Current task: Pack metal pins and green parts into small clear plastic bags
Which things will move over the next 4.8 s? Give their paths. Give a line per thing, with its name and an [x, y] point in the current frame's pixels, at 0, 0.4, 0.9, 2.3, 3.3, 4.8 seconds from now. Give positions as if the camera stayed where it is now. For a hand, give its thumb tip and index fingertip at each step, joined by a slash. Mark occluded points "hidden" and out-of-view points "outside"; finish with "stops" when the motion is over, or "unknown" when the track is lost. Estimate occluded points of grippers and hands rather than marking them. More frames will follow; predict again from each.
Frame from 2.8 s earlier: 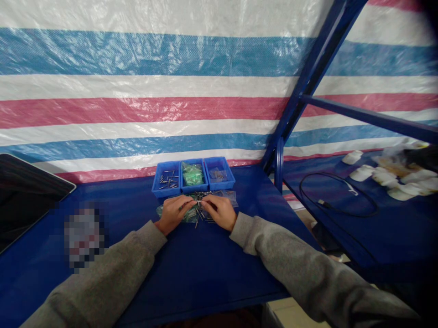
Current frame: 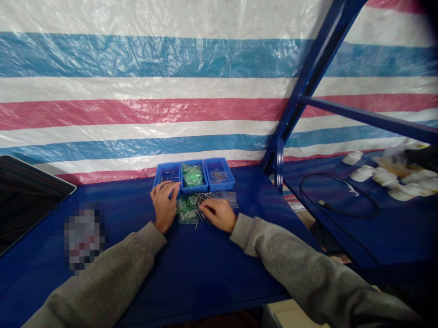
left hand: [179, 188]/[182, 184] [191, 202]/[197, 202] [189, 200]/[194, 200] [193, 205]/[199, 205] [195, 208]/[201, 208] [196, 209]/[201, 209]
right hand: [201, 208]/[201, 212] [201, 209]/[201, 213] [197, 243]/[195, 225] [197, 230]/[199, 221] [197, 227]/[200, 222] [201, 225]/[202, 223]

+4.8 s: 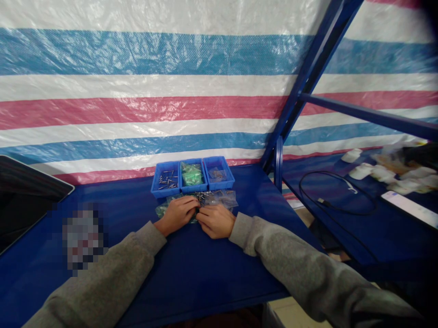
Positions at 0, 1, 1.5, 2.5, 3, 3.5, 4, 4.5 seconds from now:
right hand: [201, 224]/[201, 222] [201, 216]/[199, 214] [203, 212]/[199, 210] stops

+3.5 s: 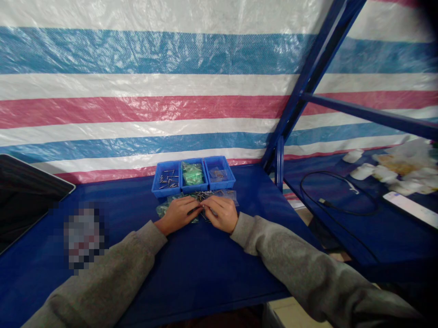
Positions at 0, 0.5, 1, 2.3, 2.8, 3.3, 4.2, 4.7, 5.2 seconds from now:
left hand: [201, 210]/[201, 209] [201, 210]/[200, 210] [201, 210]/[200, 210] [195, 203]/[197, 202] stops

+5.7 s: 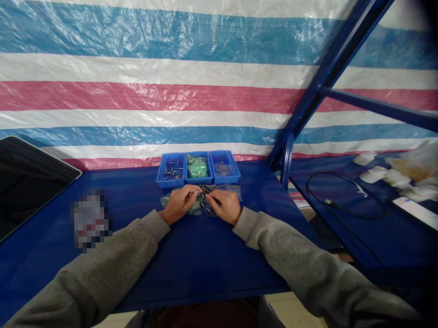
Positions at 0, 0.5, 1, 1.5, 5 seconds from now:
left hand: [197, 194]/[198, 194] [199, 196]/[203, 191] [200, 197]/[202, 196] [199, 196]/[201, 196] [197, 221]/[196, 211]

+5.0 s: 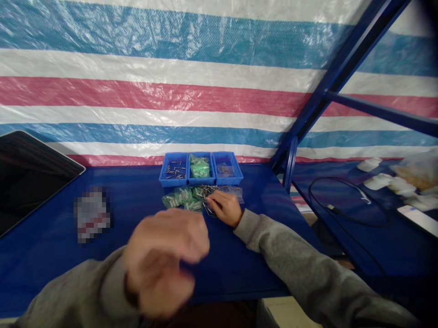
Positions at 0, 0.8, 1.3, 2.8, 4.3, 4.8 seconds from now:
left hand: [201, 220]/[199, 210] [204, 197]/[207, 194] [204, 194]/[205, 193] [201, 194]/[203, 192] [204, 195]/[205, 192] [204, 196]/[203, 195]

